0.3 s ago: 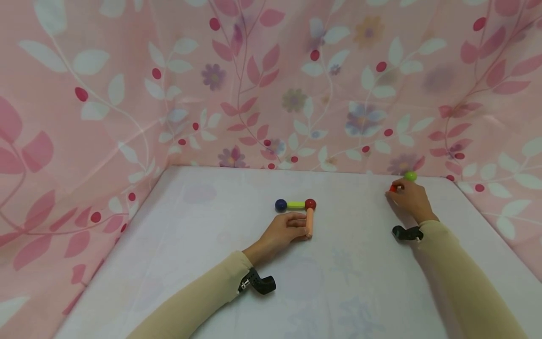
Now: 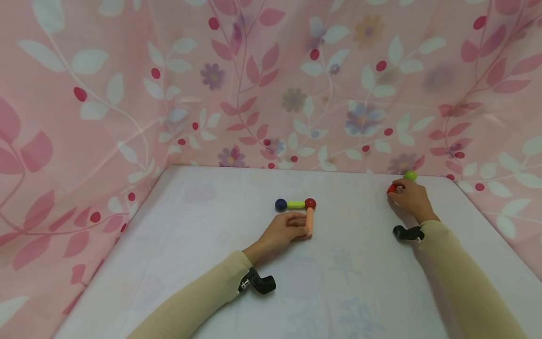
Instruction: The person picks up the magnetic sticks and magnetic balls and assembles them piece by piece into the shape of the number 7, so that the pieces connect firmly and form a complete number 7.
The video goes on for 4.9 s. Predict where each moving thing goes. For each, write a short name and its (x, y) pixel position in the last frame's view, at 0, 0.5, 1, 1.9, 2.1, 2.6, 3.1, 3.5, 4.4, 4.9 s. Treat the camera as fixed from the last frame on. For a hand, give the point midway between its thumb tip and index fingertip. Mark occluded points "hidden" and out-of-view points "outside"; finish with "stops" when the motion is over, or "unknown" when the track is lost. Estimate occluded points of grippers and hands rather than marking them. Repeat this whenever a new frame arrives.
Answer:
red magnetic stick: (392, 188) (393, 189) (392, 189) (382, 188) (380, 187) (372, 189) (366, 191) (361, 194) (347, 201) (339, 209)
right hand: (391, 190) (392, 190) (391, 191) (382, 189) (379, 189) (370, 190) (364, 192) (359, 194) (346, 202) (337, 210)

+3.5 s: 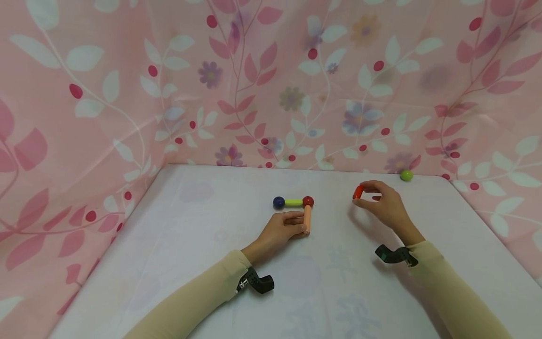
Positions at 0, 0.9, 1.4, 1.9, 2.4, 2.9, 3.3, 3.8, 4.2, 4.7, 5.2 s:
red magnetic stick: (358, 193) (344, 200) (336, 208) (332, 213) (330, 215) (328, 218) (324, 222) (319, 229) (314, 234) (312, 237) (309, 240)
right hand: (357, 193) (344, 201) (335, 209) (330, 214) (328, 216) (326, 218) (322, 224) (317, 231) (312, 235) (309, 238) (307, 242)

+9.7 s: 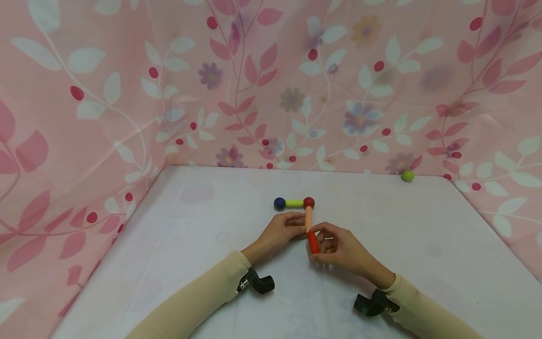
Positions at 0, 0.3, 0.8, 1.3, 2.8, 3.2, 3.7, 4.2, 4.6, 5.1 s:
right hand: (309, 248) (308, 248) (307, 247) (306, 246) (303, 246) (301, 249) (302, 248) (318, 228) (335, 211) (349, 202)

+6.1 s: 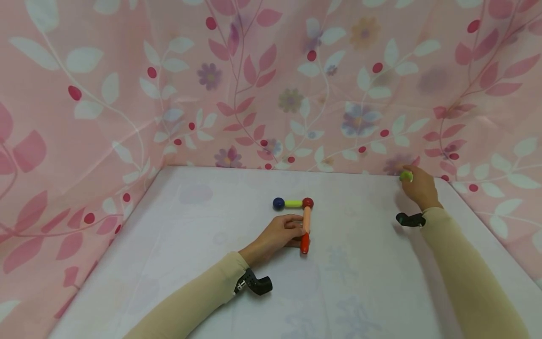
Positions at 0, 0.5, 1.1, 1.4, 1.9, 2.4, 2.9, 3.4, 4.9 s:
green magnetic ball: (406, 176) (403, 178) (405, 183) (404, 185) (399, 184) (392, 180) (384, 181) (376, 180) (343, 203)
right hand: (405, 173) (403, 179) (407, 182) (405, 185) (399, 184) (390, 180) (382, 178) (375, 180) (341, 203)

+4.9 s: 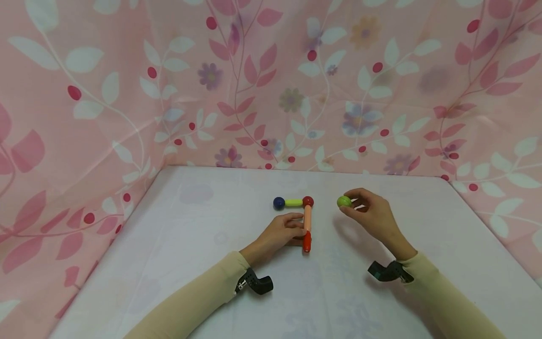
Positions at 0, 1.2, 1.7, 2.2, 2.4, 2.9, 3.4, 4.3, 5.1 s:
green magnetic ball: (344, 202) (333, 215) (329, 223) (325, 231) (323, 236) (320, 242) (315, 249) (308, 257) (307, 257)
right hand: (342, 203) (332, 217) (327, 225) (324, 234) (322, 237) (319, 245) (315, 252) (306, 260) (306, 261)

